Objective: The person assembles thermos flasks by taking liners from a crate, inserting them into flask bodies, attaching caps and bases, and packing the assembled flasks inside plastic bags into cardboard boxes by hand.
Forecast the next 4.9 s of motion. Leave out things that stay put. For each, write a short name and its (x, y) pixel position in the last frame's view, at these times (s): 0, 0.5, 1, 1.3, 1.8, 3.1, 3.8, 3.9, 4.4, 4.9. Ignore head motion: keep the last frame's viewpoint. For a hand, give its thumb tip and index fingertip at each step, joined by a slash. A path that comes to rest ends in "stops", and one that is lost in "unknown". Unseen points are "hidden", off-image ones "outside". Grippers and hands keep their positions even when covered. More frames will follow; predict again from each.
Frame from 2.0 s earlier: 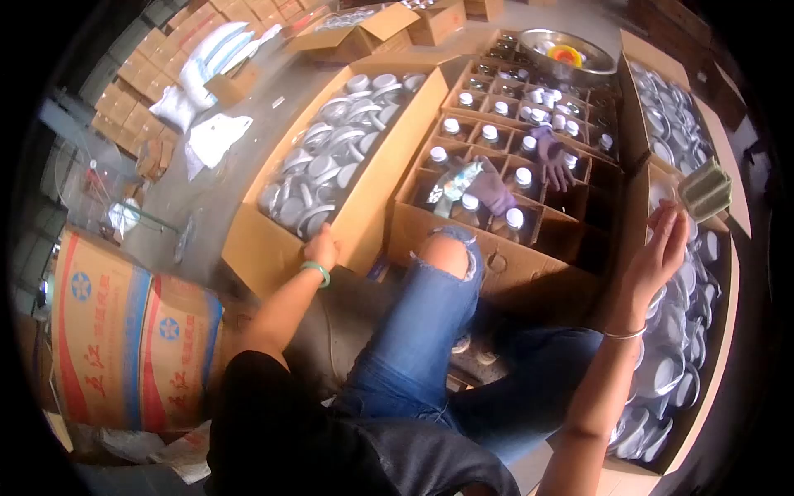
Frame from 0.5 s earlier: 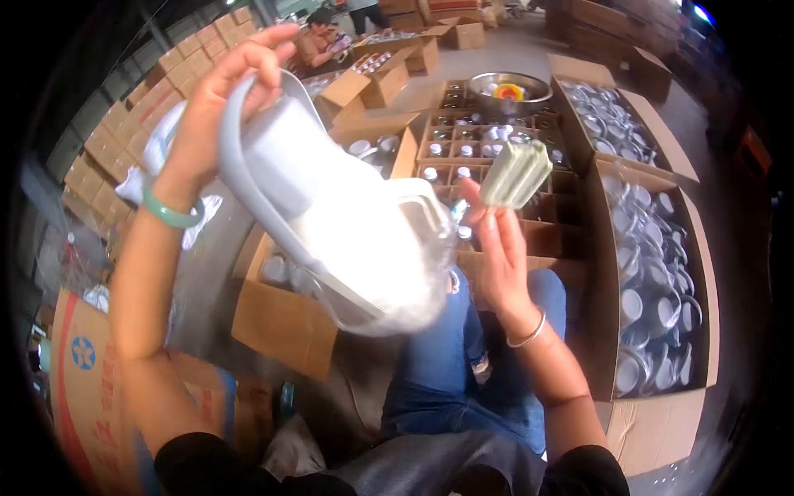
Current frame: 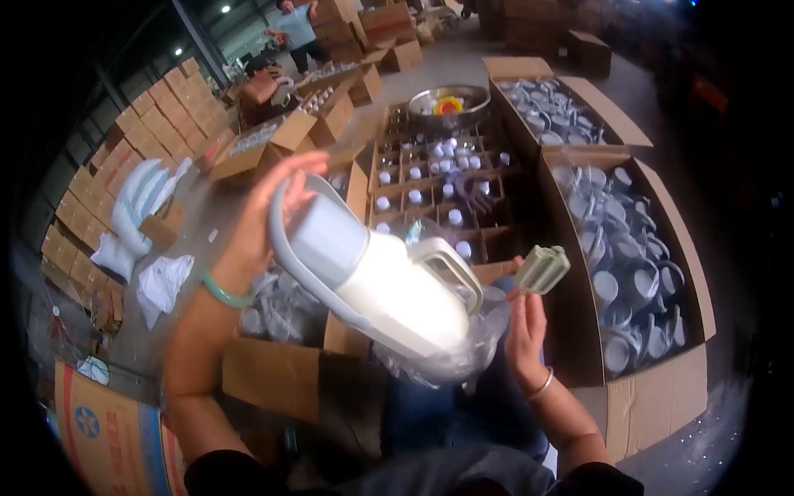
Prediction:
green popsicle: (542, 270) (483, 205) (499, 193) (498, 193) (554, 163) (618, 156) (583, 184) (580, 196) (579, 208) (542, 183)
cream thermos body with gray cap and handle: (382, 283) (396, 323) (397, 289) (406, 285) (413, 233) (489, 214) (422, 265) (422, 273) (429, 301) (469, 320)
clear plastic bag: (453, 353) (440, 367) (430, 343) (439, 344) (427, 324) hidden hidden hidden hidden hidden
left hand: (298, 168)/(320, 162) (399, 277)/(396, 154) (361, 275)/(382, 197) (366, 282)/(352, 235) (380, 299)/(396, 294) (475, 397)/(480, 386) (413, 263)/(453, 264) (405, 250)/(444, 247) (396, 232)/(411, 222) (488, 258)/(470, 216)
right hand: (516, 299)/(508, 288) (464, 243)/(454, 244) (481, 227)/(470, 230) (481, 229)/(471, 234) (529, 190)/(514, 194) (591, 179)/(580, 179) (549, 214)/(533, 218) (547, 226)/(532, 230) (549, 240)/(530, 242) (525, 212)/(511, 214)

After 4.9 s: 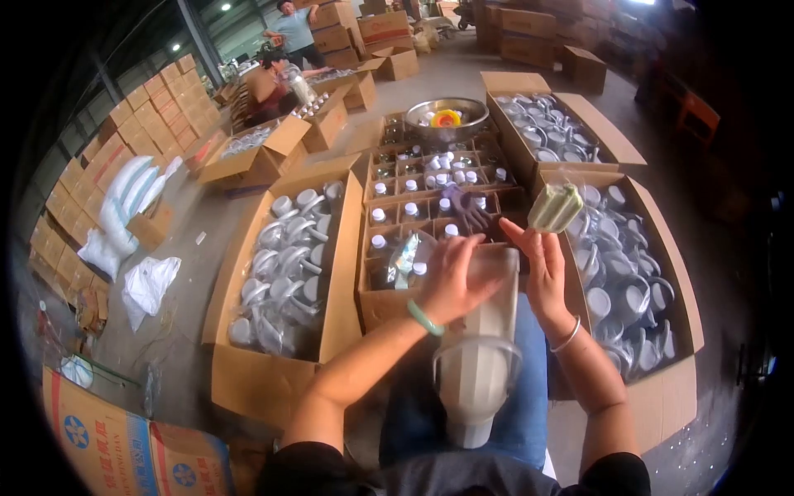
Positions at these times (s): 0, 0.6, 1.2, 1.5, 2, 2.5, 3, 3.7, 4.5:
green popsicle: (555, 208) (598, 207) (557, 172) (602, 177) (598, 220) (570, 193) (585, 189) (590, 341) (611, 348)
cream thermos body with gray cap and handle: (479, 341) (488, 330) (489, 329) (490, 320) (482, 327) (489, 318) (495, 327) (488, 316) (489, 319)
gray threaded thermos base: (486, 253) (490, 242) (501, 242) (498, 232) (496, 243) (514, 234) (519, 237) (515, 241) (514, 243)
left hand: (497, 280)/(481, 238) (461, 234)/(464, 222) (481, 258)/(489, 242) (491, 195)/(495, 210) (427, 231)/(451, 219) (470, 254)/(486, 200) (504, 249)/(505, 241) (491, 249)/(493, 240) (490, 247)/(493, 239)
right hand: (538, 236)/(522, 238) (555, 220)/(543, 224) (546, 201)/(536, 204) (572, 208)/(552, 210) (566, 236)/(553, 237) (564, 224)/(549, 228) (588, 210)/(588, 206) (617, 284)/(626, 286) (626, 292)/(642, 297)

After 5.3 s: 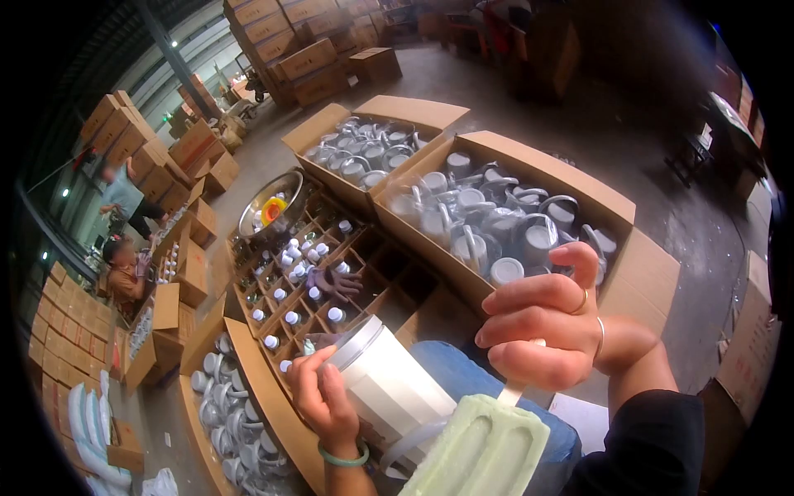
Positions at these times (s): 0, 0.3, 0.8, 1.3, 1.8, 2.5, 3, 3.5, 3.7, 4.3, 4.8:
green popsicle: (481, 451) (436, 304) (427, 227) (324, 278) (343, 251) (335, 249) (354, 228) (380, 254) (386, 255) (389, 220) hidden
cream thermos body with gray cap and handle: (395, 399) (406, 405) (413, 400) (418, 395) (427, 382) (424, 395) (430, 389) stops
gray threaded thermos base: (351, 341) (353, 343) (348, 341) (325, 355) (331, 347) (340, 338) (290, 360) hidden hidden hidden hidden
silver glass flask liner: (339, 320) (339, 320) (339, 320) (339, 320) (339, 320) (339, 320) (339, 320) (320, 307) (311, 301) (274, 273) (338, 211)
left hand: (329, 367)/(331, 353) (330, 365)/(331, 352) (328, 363)/(332, 353) (303, 383)/(303, 354) (340, 455)/(321, 372) (301, 377)/(315, 328) (258, 352)/(270, 355) (350, 312)/(334, 306) (348, 318)/(332, 309) (223, 281)/(231, 289) (301, 310)/(319, 298)
right hand: (488, 341)/(506, 348) (486, 291)/(479, 286) (460, 270)/(449, 283) (346, 308)/(342, 324) (367, 276)/(365, 289) (355, 275)/(344, 283) (375, 244)/(369, 257) (394, 270)/(393, 282) (399, 270)/(399, 283) (396, 244)/(391, 250) (373, 172)/(359, 171)

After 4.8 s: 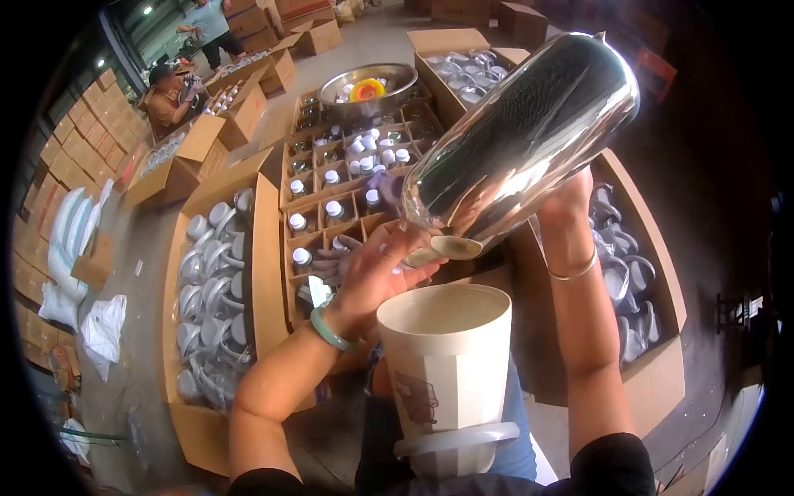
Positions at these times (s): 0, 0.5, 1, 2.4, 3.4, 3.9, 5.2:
green popsicle: hidden hidden hidden (422, 245) (517, 122) (550, 112) (486, 57)
cream thermos body with gray cap and handle: (449, 384) (449, 384) (449, 384) (464, 375) (454, 386) stops
gray threaded thermos base: hidden hidden hidden hidden (424, 245) (453, 200) (442, 179)
silver glass flask liner: (521, 143) (511, 147) (467, 193) (433, 327) (447, 321) stops
left hand: (398, 230)/(421, 224) (414, 265)/(440, 257) (369, 301)/(419, 247) (301, 305)/(305, 284) (347, 262)/(366, 230) (388, 243)/(377, 232) (421, 231)/(415, 141)
right hand: (567, 128)/(549, 114) (555, 107)/(532, 97) (506, 155)/(489, 148) (459, 265)/(465, 280) (508, 180)/(490, 191) (541, 160)/(520, 163) (495, 115)/(477, 129)

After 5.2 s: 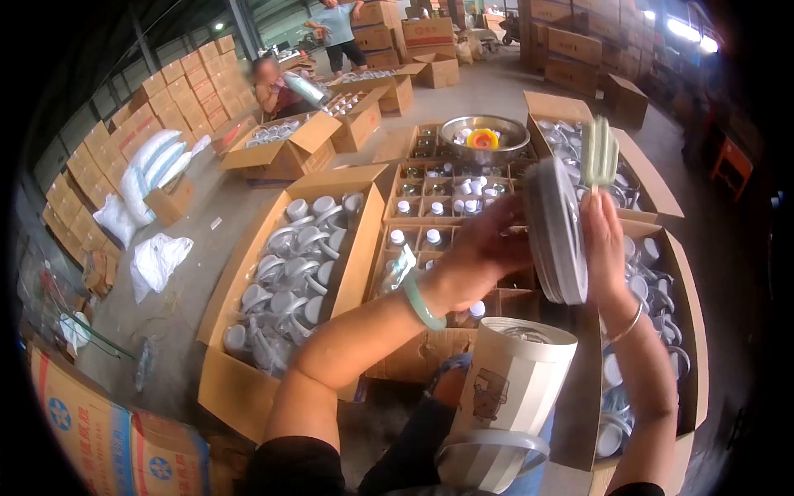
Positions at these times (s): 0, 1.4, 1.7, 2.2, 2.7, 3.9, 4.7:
green popsicle: (598, 154) (610, 227) (596, 244) (570, 254) (596, 244) (563, 250) (564, 266)
gray threaded thermos base: (556, 231) (543, 311) (544, 320) (547, 324) (537, 321) (548, 326) (537, 333)
left hand: (541, 257)/(548, 201) (499, 270)/(513, 231) (500, 290)/(531, 272) (538, 315)/(541, 311) (494, 265)/(534, 286) (542, 316)/(546, 317) (513, 300)/(519, 306)
right hand: (596, 196)/(582, 203) (597, 267)/(580, 267) (598, 283)/(580, 292) (576, 287)/(557, 290) (607, 285)/(587, 291) (570, 286)/(562, 294) (565, 297)/(554, 306)

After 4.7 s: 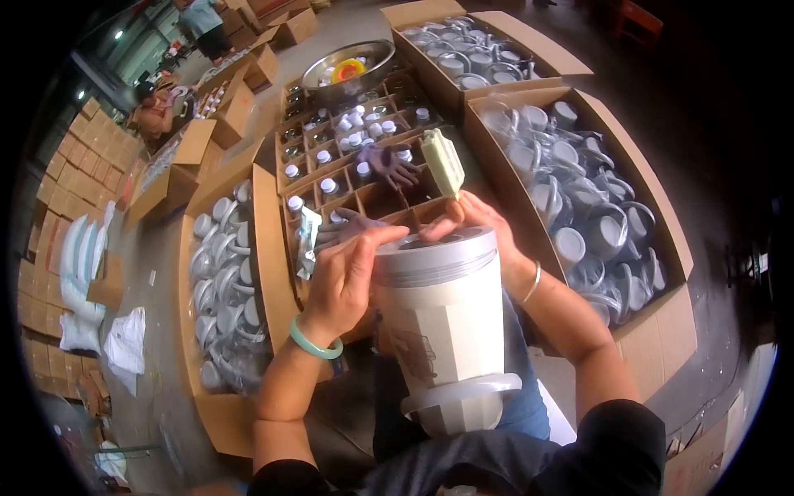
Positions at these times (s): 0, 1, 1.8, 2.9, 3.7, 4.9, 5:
green popsicle: (443, 164) (432, 151) (439, 165) (462, 161) (420, 176) (460, 163) (459, 164)
gray threaded thermos base: (435, 253) (424, 251) (446, 253) (438, 251) (432, 257) (453, 254) (455, 253)
left hand: (365, 238)/(399, 233) (362, 240)/(411, 231) (385, 250)/(394, 249) (364, 239)/(413, 232) (381, 225)/(431, 226) (416, 261)/(426, 235) (419, 261)/(429, 233)
right hand: (460, 197)/(451, 212) (468, 189)/(460, 208) (460, 202)/(450, 216) (494, 200)/(484, 223) (471, 212)/(469, 231) (486, 199)/(475, 219) (486, 202)/(474, 221)

